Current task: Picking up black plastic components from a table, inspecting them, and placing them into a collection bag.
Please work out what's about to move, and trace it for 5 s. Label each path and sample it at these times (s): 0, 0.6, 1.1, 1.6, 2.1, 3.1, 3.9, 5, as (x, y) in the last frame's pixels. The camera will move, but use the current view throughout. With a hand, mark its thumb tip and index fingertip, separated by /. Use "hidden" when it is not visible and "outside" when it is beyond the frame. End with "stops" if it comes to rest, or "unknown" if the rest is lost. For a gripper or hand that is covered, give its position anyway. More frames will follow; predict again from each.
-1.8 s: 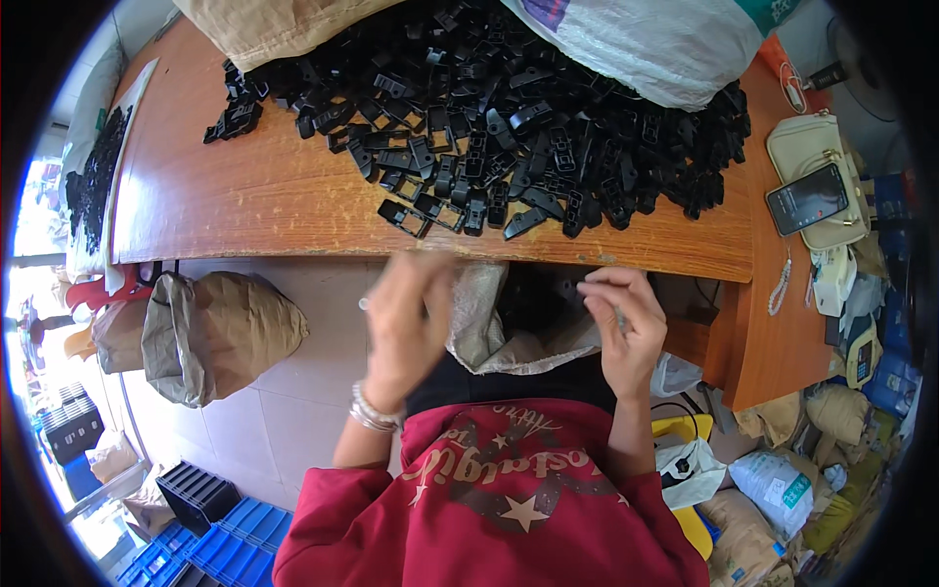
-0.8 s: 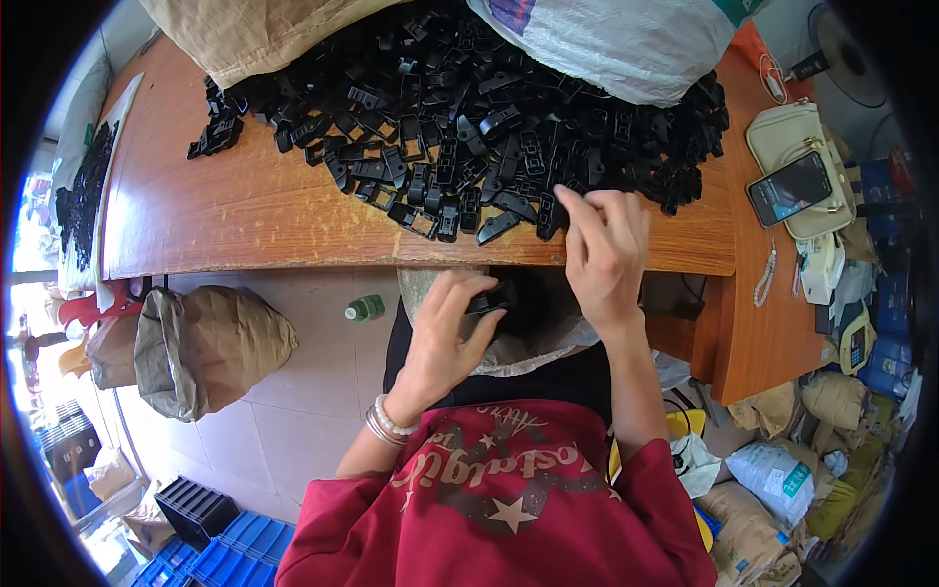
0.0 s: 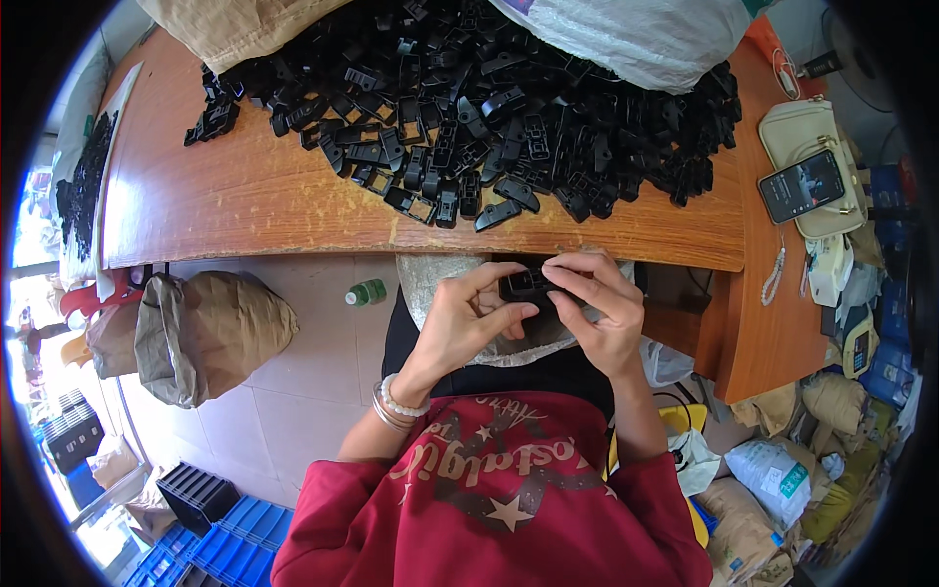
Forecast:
black buckle insert: (546, 279) (530, 293) hidden hidden hidden hidden hidden hidden
black buckle frame: (412, 205) (412, 205) (404, 237) (489, 289) (487, 293) hidden hidden hidden
black buckle insert: (497, 214) (497, 214) (499, 233) (516, 288) (512, 292) hidden hidden hidden
black buckle frame: (373, 179) (373, 179) (373, 179) (373, 179) (373, 179) (379, 199) (464, 271) (526, 288)
black buckle insert: hidden hidden hidden hidden hidden hidden (622, 223) (549, 287)
left hand: (528, 308)/(519, 273) (508, 307)/(509, 268) (405, 256)/(408, 238) (493, 314)/(486, 268) (494, 312)/(494, 269) (380, 217)/(378, 199) (459, 291)/(457, 255) (521, 311)/(532, 264)
right hand: (552, 295)/(546, 270) (536, 307)/(532, 282) (516, 240)/(516, 219) (509, 298)/(514, 266) (515, 300)/(513, 272) (597, 217)/(605, 193) (632, 237)/(640, 216) (540, 304)/(547, 263)

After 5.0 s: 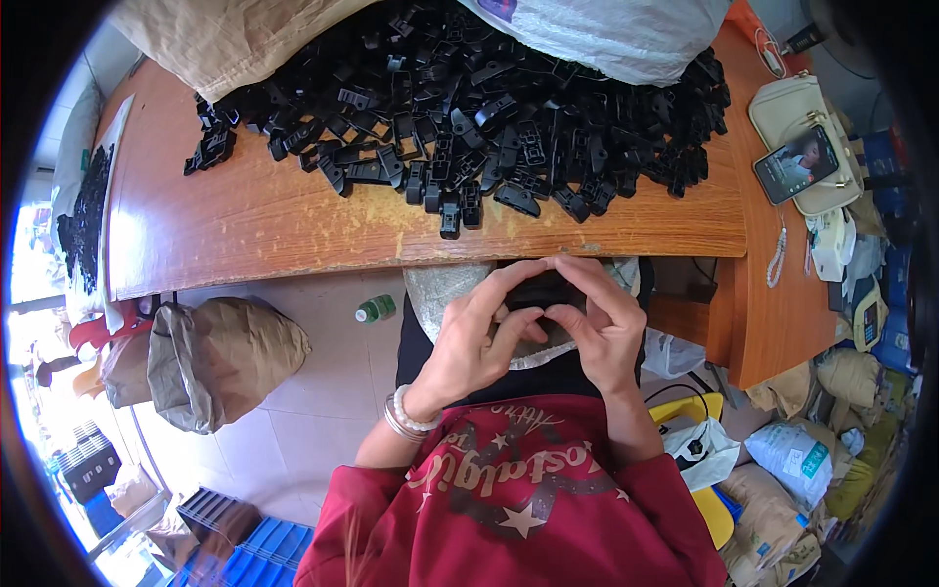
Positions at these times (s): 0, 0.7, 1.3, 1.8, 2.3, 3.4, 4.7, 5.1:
black buckle frame: hidden (334, 171) (379, 213) (457, 266) (478, 285) hidden hidden hidden
black buckle insert: hidden (480, 214) (472, 244) (482, 268) (503, 282) hidden hidden hidden
black buckle insert: (450, 219) (450, 219) (450, 219) (450, 219) (450, 219) (482, 260) hidden hidden
black buckle frame: hidden (390, 173) (390, 173) (390, 173) (390, 173) (449, 267) hidden hidden
black buckle frame: hidden hidden (328, 180) (328, 180) (328, 180) (328, 180) (437, 262) (445, 268)
black buckle insert: hidden hidden (514, 201) (514, 201) (514, 201) (514, 201) (475, 225) (469, 260)
left hand: (529, 315)/(535, 268) (360, 205)/(346, 173) (388, 229)/(369, 226) (456, 288)/(452, 249) (457, 283)/(453, 247) (465, 284)/(465, 246) (448, 281)/(435, 250) (468, 287)/(469, 262)
right hand: (547, 307)/(550, 266) (497, 225)/(479, 203) (492, 254)/(487, 248) (482, 281)/(480, 266) (497, 293)/(493, 263) (491, 274)/(483, 240) (489, 238)/(487, 223) (480, 273)/(478, 259)

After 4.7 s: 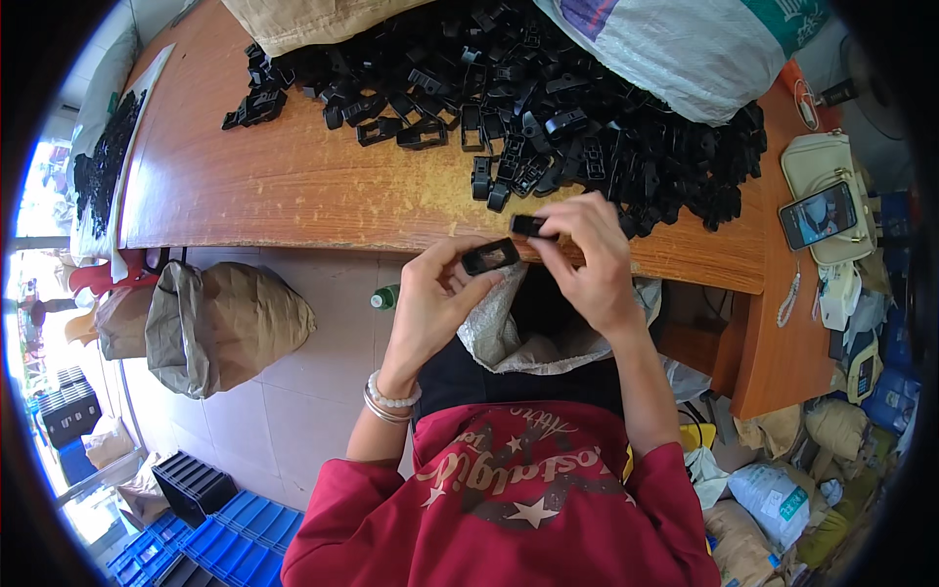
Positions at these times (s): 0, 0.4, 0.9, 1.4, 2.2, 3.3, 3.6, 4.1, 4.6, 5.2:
black buckle frame: (490, 257) (504, 263) (513, 263) hidden hidden hidden hidden hidden hidden hidden
black buckle insert: (533, 226) (525, 259) (532, 258) hidden hidden hidden hidden hidden hidden hidden
black buckle frame: (423, 135) (423, 135) (423, 135) (424, 144) (506, 258) hidden hidden hidden hidden hidden
black buckle insert: hidden (582, 207) (582, 207) (580, 209) (527, 259) hidden hidden hidden hidden hidden
black buckle frame: (379, 131) (379, 131) (379, 131) (379, 131) (379, 131) (373, 159) (486, 252) (496, 257) hidden hidden
black buckle insert: hidden hidden hidden hidden hidden (542, 211) (529, 247) (524, 254) hidden hidden
black buckle frame: hidden hidden hidden hidden hidden hidden (435, 111) (435, 111) (431, 115) (435, 191)
left hand: (490, 277)/(480, 245) (513, 286)/(516, 262) (517, 285)/(514, 239) (420, 163)/(417, 145) (514, 283)/(513, 247) (384, 181)/(375, 156) (484, 268)/(481, 228) (503, 276)/(500, 240) (423, 138)/(431, 116) (448, 211)/(430, 181)
right hand: (538, 241)/(542, 227) (527, 273)/(531, 259) (530, 273)/(538, 238) (603, 225)/(590, 205) (533, 272)/(520, 247) (562, 223)/(553, 201) (524, 268)/(547, 246) (517, 276)/(524, 236) (525, 219)/(522, 197) (551, 209)/(562, 183)

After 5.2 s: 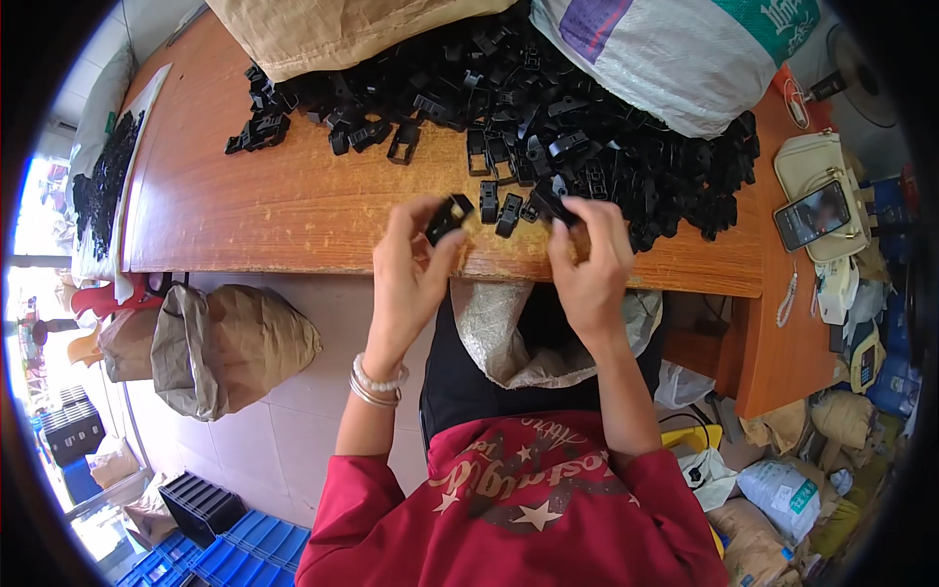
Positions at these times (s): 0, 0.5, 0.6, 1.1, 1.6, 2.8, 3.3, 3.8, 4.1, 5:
black buckle frame: (448, 217) (474, 266) (481, 269) (501, 281) hidden hidden hidden hidden hidden hidden
black buckle insert: (552, 203) (533, 244) (529, 250) (524, 275) hidden hidden hidden hidden hidden hidden
black buckle frame: (403, 141) (403, 141) (403, 141) (403, 141) (403, 136) (554, 280) (537, 290) hidden hidden hidden
black buckle insert: hidden (566, 210) (566, 210) (566, 210) (567, 210) (564, 279) (556, 291) hidden hidden hidden
left hand: (458, 235)/(440, 205) (482, 278)/(463, 253) (486, 283)/(468, 258) (511, 297)/(509, 258) (412, 138)/(387, 128) (543, 300)/(542, 276) (538, 310)/(539, 273) (468, 232)/(451, 187) (382, 84)/(353, 72) (416, 184)/(397, 144)
right hand: (557, 228)/(567, 204) (555, 257)/(550, 228) (542, 264)/(542, 238) (526, 286)/(526, 258) (582, 223)/(588, 210) (570, 295)/(575, 282) (560, 306)/(559, 288) (558, 314)/(558, 295) (518, 315)/(518, 301) (523, 225)/(534, 199)

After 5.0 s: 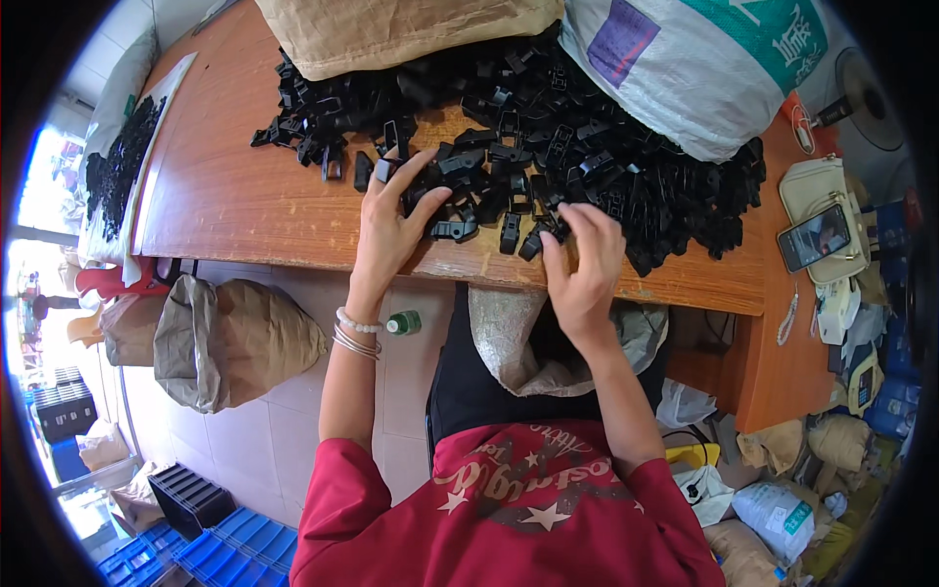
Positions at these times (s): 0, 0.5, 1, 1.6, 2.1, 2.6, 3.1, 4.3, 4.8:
black buckle frame: hidden hidden (521, 184) (545, 284) (526, 291) (540, 300) (552, 308) hidden hidden
black buckle insert: hidden hidden hidden (567, 258) (567, 252) (561, 300) (573, 301) hidden hidden
black buckle frame: (509, 233) (509, 233) (509, 233) (509, 233) (509, 233) (509, 233) (509, 233) (529, 289) (539, 296)
black buckle insert: (534, 241) (534, 241) (534, 241) (534, 241) (534, 241) (534, 241) (534, 241) (555, 287) (561, 292)
left hand: (448, 190)/(432, 150) (431, 195)/(428, 175) (525, 197)/(528, 180) (542, 305)/(539, 269) (525, 308)/(518, 277) (541, 315)/(544, 290) (551, 325)/(548, 285) (538, 308)/(538, 285) (538, 319)/(541, 258)
right hand: (547, 237)/(560, 212) (586, 232)/(593, 206) (581, 244)/(571, 219) (583, 275)/(589, 251) (577, 268)/(571, 244) (560, 314)/(563, 293) (569, 314)/(571, 282) (558, 299)/(559, 282) (554, 302)/(558, 272)

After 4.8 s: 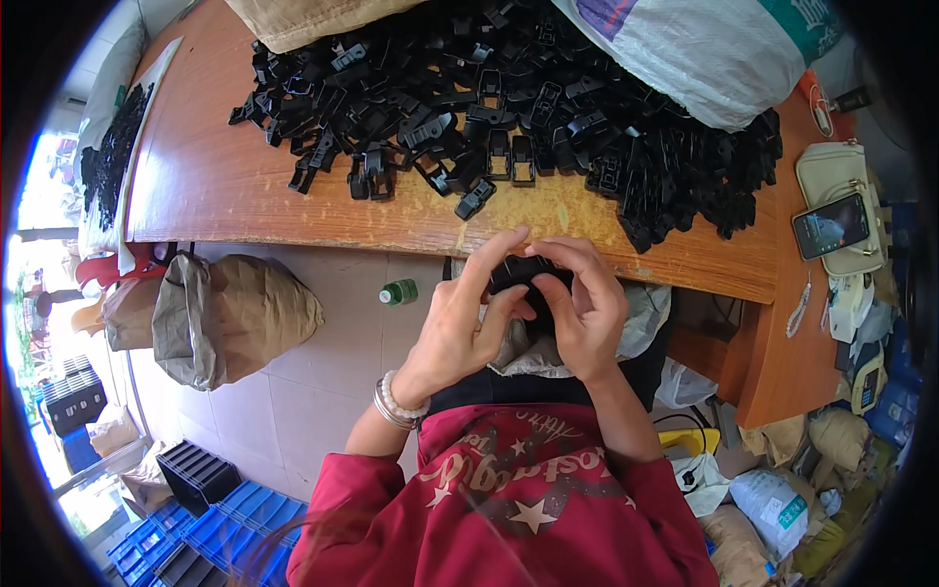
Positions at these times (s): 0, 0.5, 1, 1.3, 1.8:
black buckle insert: (474, 198) (470, 200) (513, 212) (533, 217) (543, 224)
black buckle frame: (434, 175) (415, 176) (442, 212) (446, 213) (462, 236)
left hand: (513, 298)/(514, 231) (422, 201)/(429, 174) (441, 240)/(443, 226) (461, 230)/(441, 224) (463, 228)/(444, 203)
right hand: (531, 279)/(535, 246) (496, 229)/(477, 208) (525, 231)/(514, 201) (545, 228)/(549, 204) (535, 240)/(544, 219)

